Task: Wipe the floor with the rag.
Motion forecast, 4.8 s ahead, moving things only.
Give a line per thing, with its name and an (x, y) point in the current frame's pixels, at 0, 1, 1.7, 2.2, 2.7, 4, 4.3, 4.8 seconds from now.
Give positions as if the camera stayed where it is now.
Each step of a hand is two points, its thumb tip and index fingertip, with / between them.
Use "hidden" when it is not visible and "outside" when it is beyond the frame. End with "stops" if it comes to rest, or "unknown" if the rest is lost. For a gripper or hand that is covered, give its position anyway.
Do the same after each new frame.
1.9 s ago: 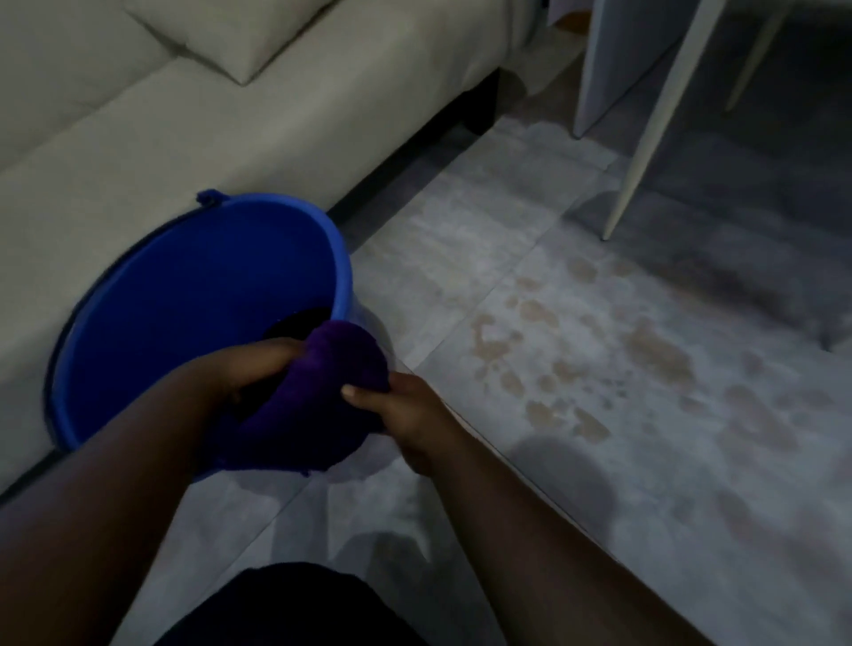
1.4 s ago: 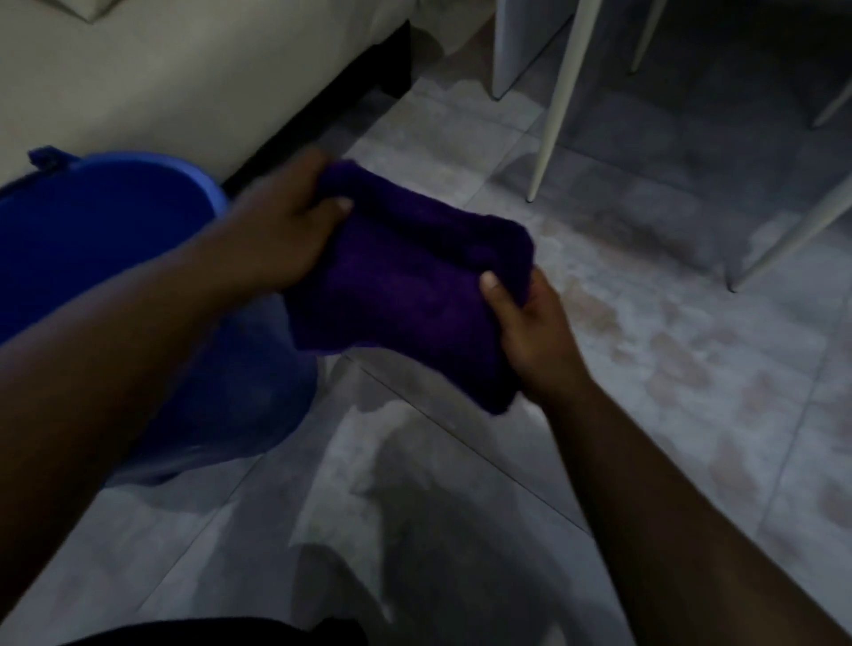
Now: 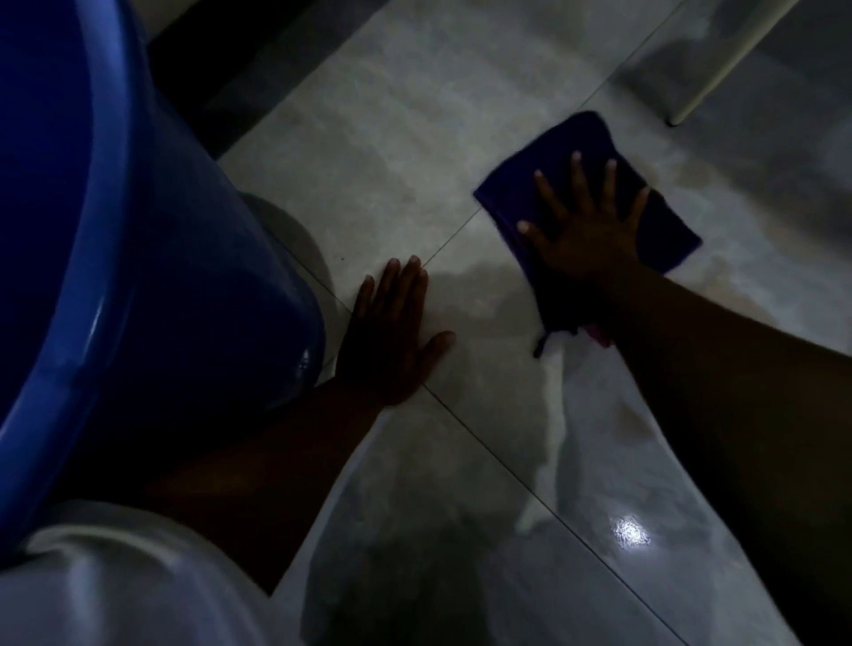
purple rag: (583, 224) (684, 490) (599, 180) (838, 269) (723, 302) outside outside outside
left hand: (449, 328)/(419, 274) (559, 303)/(539, 241) (598, 297)/(570, 233) (593, 299)/(566, 235) (598, 297)/(571, 231) (734, 493)/(734, 415) (761, 477)/(754, 411) outside
right hand: (521, 227)/(538, 177) (629, 512)/(628, 439) (557, 182)/(558, 137) (781, 260)/(799, 214) (680, 318)/(665, 271) outside outside outside

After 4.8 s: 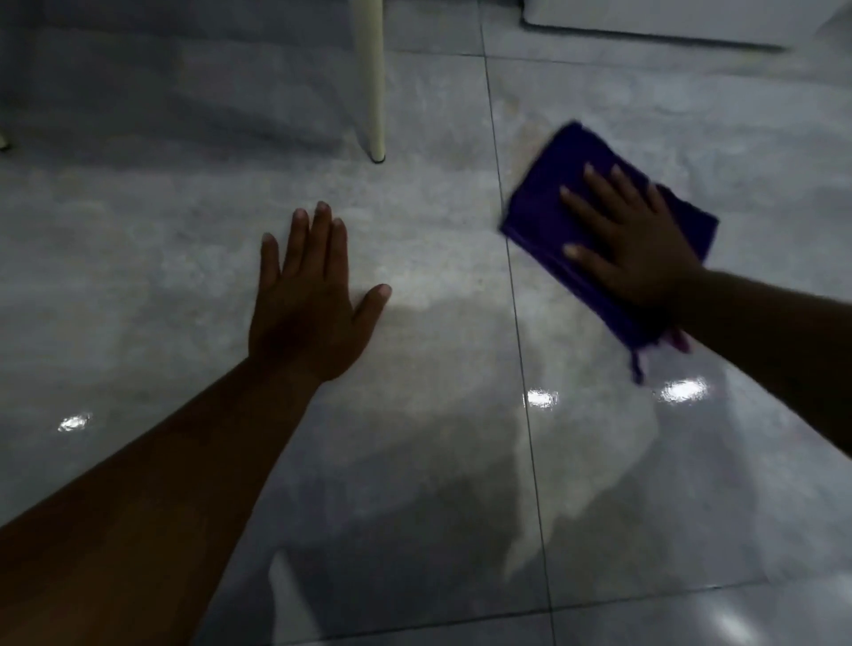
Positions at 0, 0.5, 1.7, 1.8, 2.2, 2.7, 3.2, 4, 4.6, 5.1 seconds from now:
purple rag: (612, 233) (616, 183) (644, 564) (723, 506) (628, 448) (705, 164) (638, 433) (569, 580) (314, 592) (195, 316)
left hand: (383, 283)/(332, 220) (383, 284)/(334, 224) (441, 301)/(390, 235) (482, 311)/(436, 244) (506, 317)/(465, 253) (506, 312)/(470, 243) (506, 288)/(471, 240) (227, 461)/(199, 397) (79, 480)/(56, 418) (8, 505)/outside
right hand: (563, 247)/(563, 191) (575, 193)/(571, 149) (629, 616)/(589, 542) (689, 549)/(657, 471) (608, 493)/(579, 424) (667, 160)/(676, 117) (609, 481)/(577, 413) (562, 627)/(501, 576) outside/(236, 590) (123, 355)/(114, 276)

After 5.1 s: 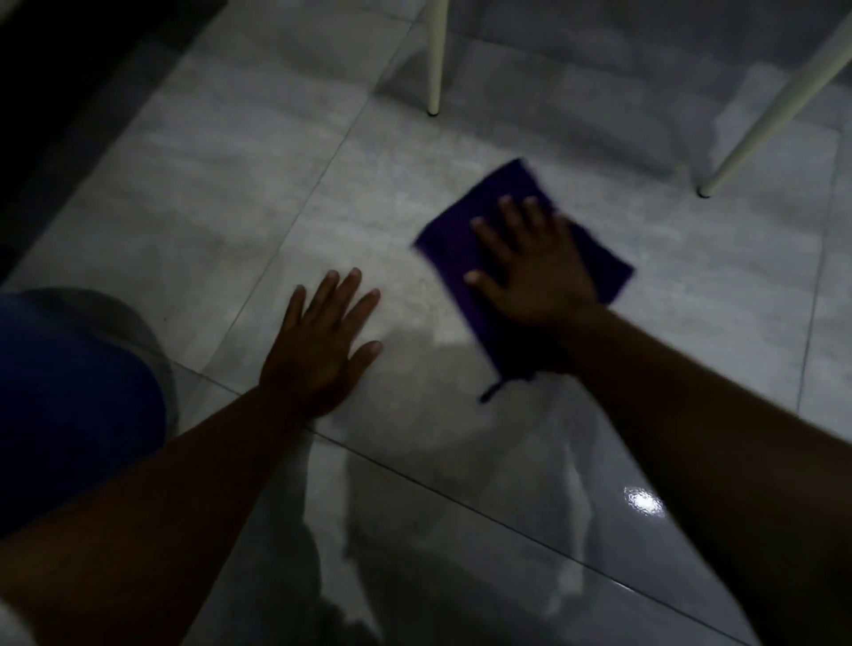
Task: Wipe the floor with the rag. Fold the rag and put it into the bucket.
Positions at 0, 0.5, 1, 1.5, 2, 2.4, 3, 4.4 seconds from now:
purple rag: (522, 266) (621, 271) (403, 391) (517, 320) (735, 535) (635, 607) (590, 419) outside
left hand: (376, 341)/(372, 293) (403, 287)/(375, 237) (327, 255)/(297, 224) (316, 324)/(305, 281) (416, 380)/(400, 325) (464, 386)/(449, 334) (516, 358)/(494, 345) unknown
right hand: (470, 274)/(479, 219) (581, 275)/(580, 219) (365, 428)/(349, 374) (462, 329)/(478, 271) (683, 566)/(656, 474) outside/(574, 549) (547, 442)/(533, 372) outside

